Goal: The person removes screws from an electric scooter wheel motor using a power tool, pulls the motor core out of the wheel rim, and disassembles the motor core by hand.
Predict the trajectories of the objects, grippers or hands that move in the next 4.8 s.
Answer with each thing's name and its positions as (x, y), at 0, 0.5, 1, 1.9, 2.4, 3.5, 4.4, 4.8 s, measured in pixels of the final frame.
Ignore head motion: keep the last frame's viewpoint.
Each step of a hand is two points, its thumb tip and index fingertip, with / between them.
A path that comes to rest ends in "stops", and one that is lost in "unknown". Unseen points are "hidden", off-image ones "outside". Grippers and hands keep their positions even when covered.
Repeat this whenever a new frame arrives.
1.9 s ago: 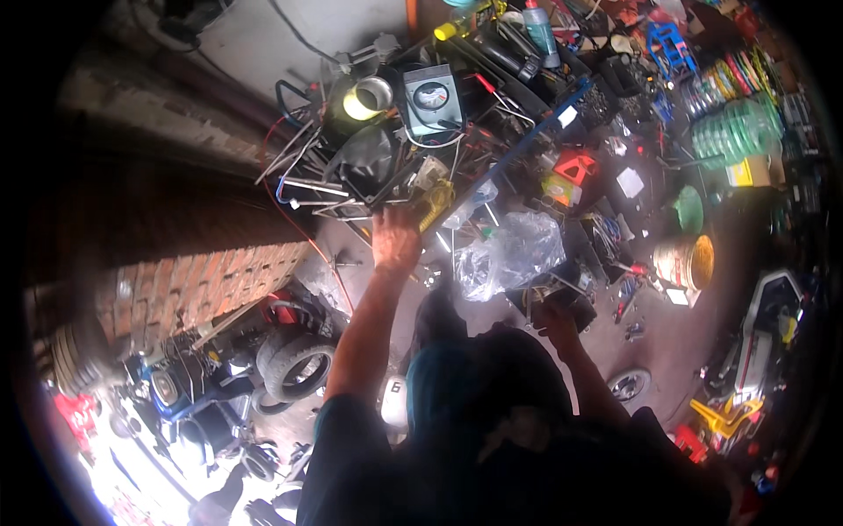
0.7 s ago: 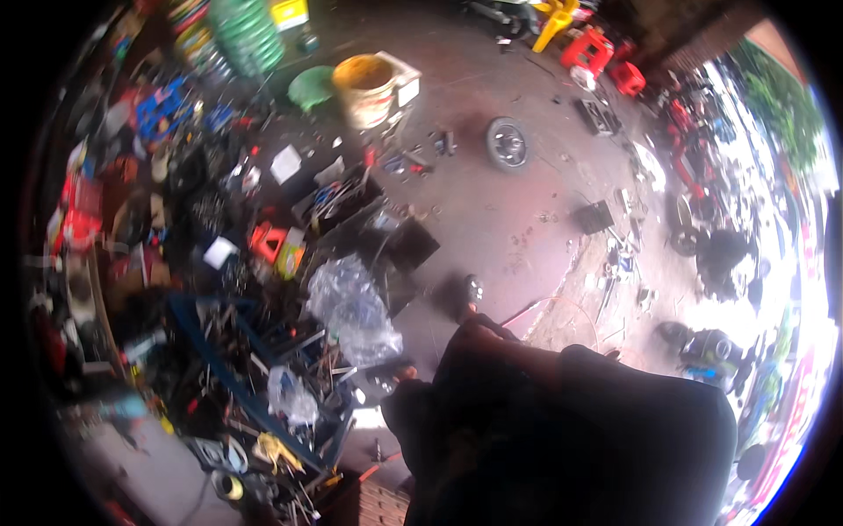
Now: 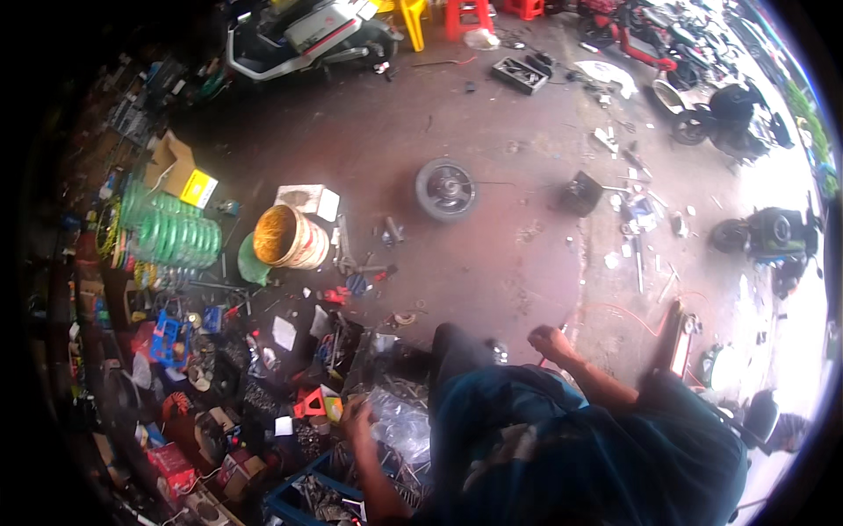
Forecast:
long dark-handled screwdriver: hidden hidden hidden (304, 190) (286, 146) (312, 83) (407, 90) (485, 139)
low stool with round green seat: (253, 259) (253, 259) (253, 259) (253, 259) (253, 259) (219, 182) (367, 132) (397, 148)
left hand: (368, 405)/(364, 398) (363, 342)/(361, 339) (316, 268)/(320, 273) (310, 178)/(313, 183) (281, 129)/(281, 135) (301, 80)/(304, 81) (391, 80)/(396, 84) (475, 133)/(479, 135)
right hand: (531, 338)/(532, 339) (500, 272)/(501, 271) (404, 161)/(410, 161) (277, 116)/(280, 118) (259, 196)/(262, 196) (208, 178)/(204, 187) (333, 154)/(336, 167) (402, 188)/(405, 200)

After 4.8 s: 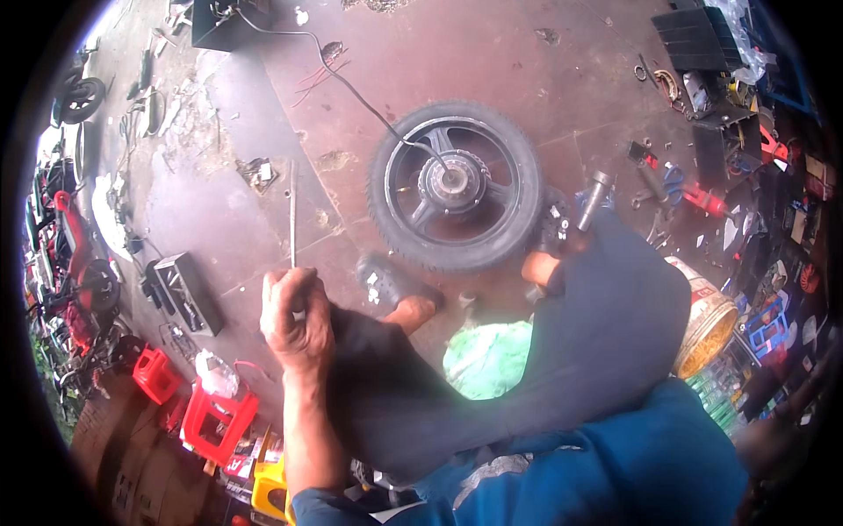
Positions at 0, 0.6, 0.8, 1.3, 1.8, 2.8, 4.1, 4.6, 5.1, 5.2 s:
long dark-handled screwdriver: (292, 250) (322, 303) (350, 309) (392, 256) (396, 266) (421, 251) (423, 242) (435, 264) (404, 257) (413, 258)
scooter wheel with hub motor: (456, 185) (456, 185) (456, 185) (451, 185) (452, 205) (445, 182) stops
left hand: (307, 285)/(299, 273) (324, 330)/(317, 313) (349, 327)/(340, 308) (403, 277)/(398, 260) (404, 288)/(398, 273) (421, 266)/(412, 254) (420, 260)/(418, 247) (434, 272)/(410, 264) (382, 260)/(365, 262) (420, 271)/(397, 259)
right hand: (517, 275)/(524, 250) (576, 243)/(589, 223) (688, 195)/(694, 171) (509, 154)/(544, 144) (500, 189)/(516, 157) (435, 215)/(427, 217) (427, 224)/(415, 230) (420, 229)/(407, 239) (410, 225)/(403, 235) (416, 223)/(410, 234)

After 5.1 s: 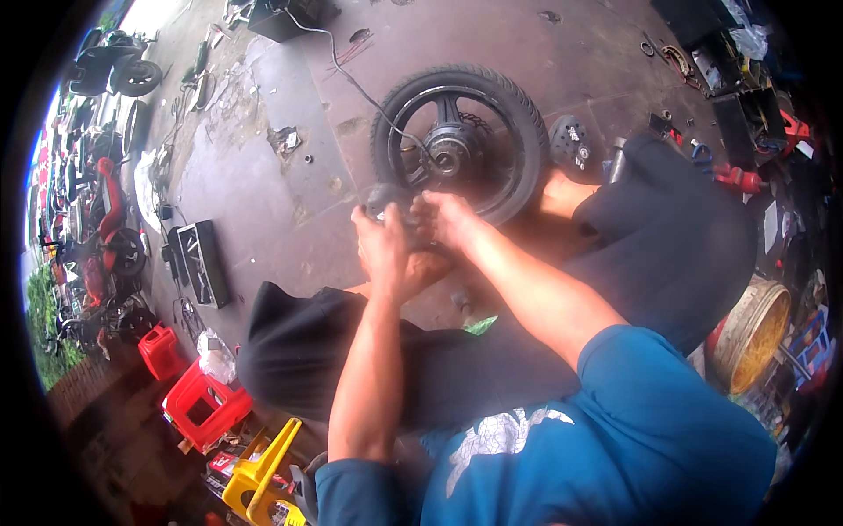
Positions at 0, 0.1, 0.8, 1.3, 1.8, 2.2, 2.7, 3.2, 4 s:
long dark-handled screwdriver: (411, 218) (419, 216) (432, 193) (423, 211) (430, 210) (434, 209) (411, 220) (424, 220) (421, 221)
left hand: (383, 207)/(368, 212) (420, 213)/(396, 199) (421, 198)/(404, 190) (438, 217)/(415, 212) (435, 242)/(425, 213) (443, 250)/(437, 208) (390, 222)/(383, 223) (402, 216)/(393, 210) (400, 211)/(397, 208)
right hand: (423, 192)/(415, 201) (429, 191)/(423, 201) (433, 187)/(424, 194) (430, 189)/(425, 197) (426, 189)/(426, 198) (427, 189)/(429, 199) (423, 198)/(414, 205) (424, 204)/(410, 209) (419, 200)/(402, 213)

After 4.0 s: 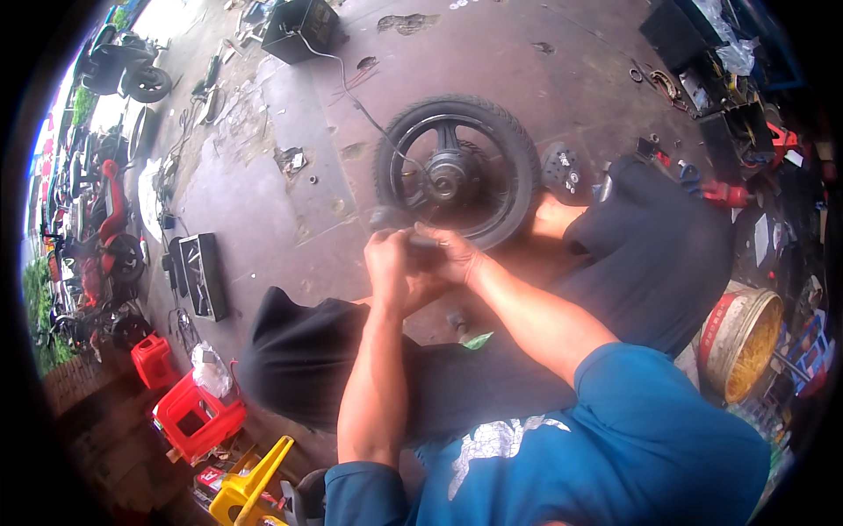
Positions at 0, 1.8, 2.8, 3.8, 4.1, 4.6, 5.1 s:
left hand: (401, 230)/(398, 228) (412, 232)/(404, 227) (421, 248)/(403, 234) (421, 264)/(427, 224) (416, 258)/(418, 227) (407, 230)/(413, 254) (408, 237)/(410, 249)
right hand: (419, 221)/(402, 233) (416, 217)/(404, 233) (416, 221)/(408, 226) (416, 208)/(420, 220) (416, 210)/(424, 221) (437, 210)/(430, 210) (434, 209)/(431, 212)

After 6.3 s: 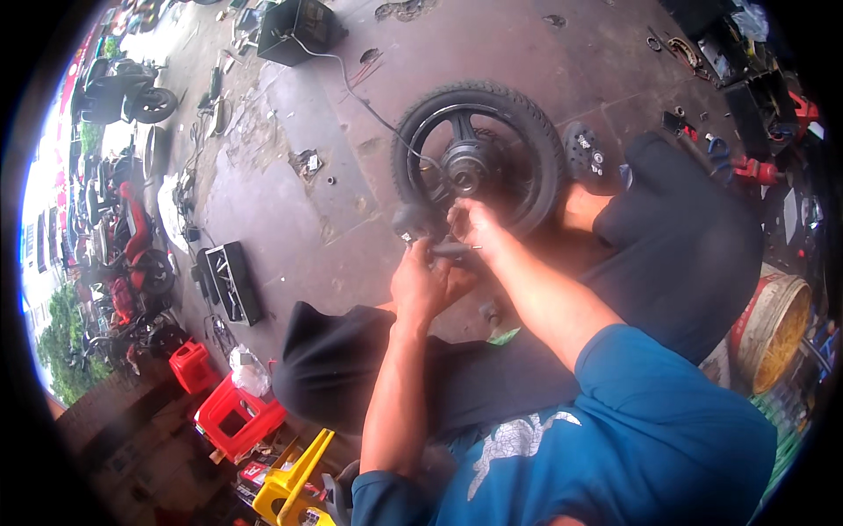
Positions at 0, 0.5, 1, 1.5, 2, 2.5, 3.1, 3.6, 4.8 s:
long dark-handled screwdriver: (432, 250) (430, 267) (408, 241) (466, 236) (467, 236) (476, 217) (465, 216) (464, 214) (458, 230)
left hand: (450, 263)/(425, 234) (440, 273)/(433, 260) (439, 246)/(434, 234) (470, 260)/(470, 241) (477, 265)/(473, 248) (479, 252)/(479, 228) (485, 222)/(479, 212) (461, 252)/(462, 226) (451, 227)/(436, 223)
right hand: (453, 198)/(451, 201) (483, 258)/(480, 264) (509, 273)/(512, 278) (482, 205)/(473, 206) (481, 204)/(473, 205) (483, 202)/(473, 203) (478, 200)/(469, 201) (475, 196)/(468, 201) (478, 190)/(472, 197)

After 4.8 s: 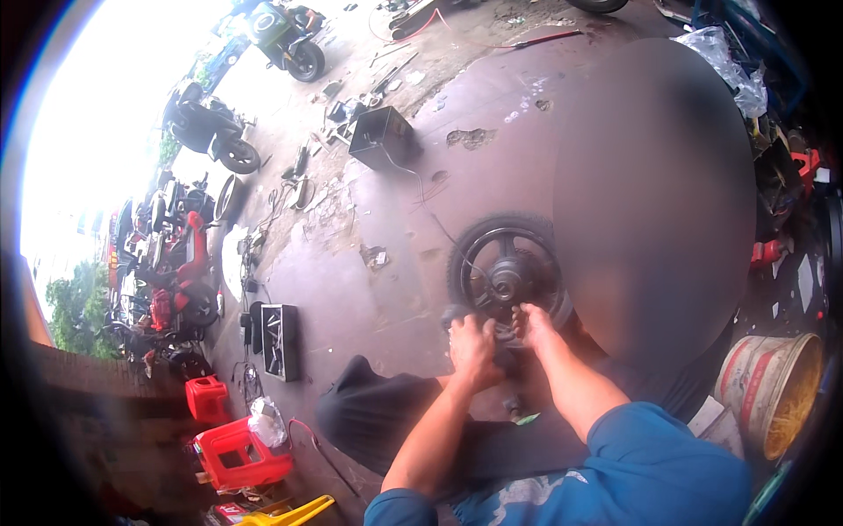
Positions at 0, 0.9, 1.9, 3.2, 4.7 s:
left hand: (491, 325)/(480, 321) (505, 364)/(510, 326) (501, 365)/(505, 321) (507, 360)/(508, 333) (494, 344)/(483, 331)

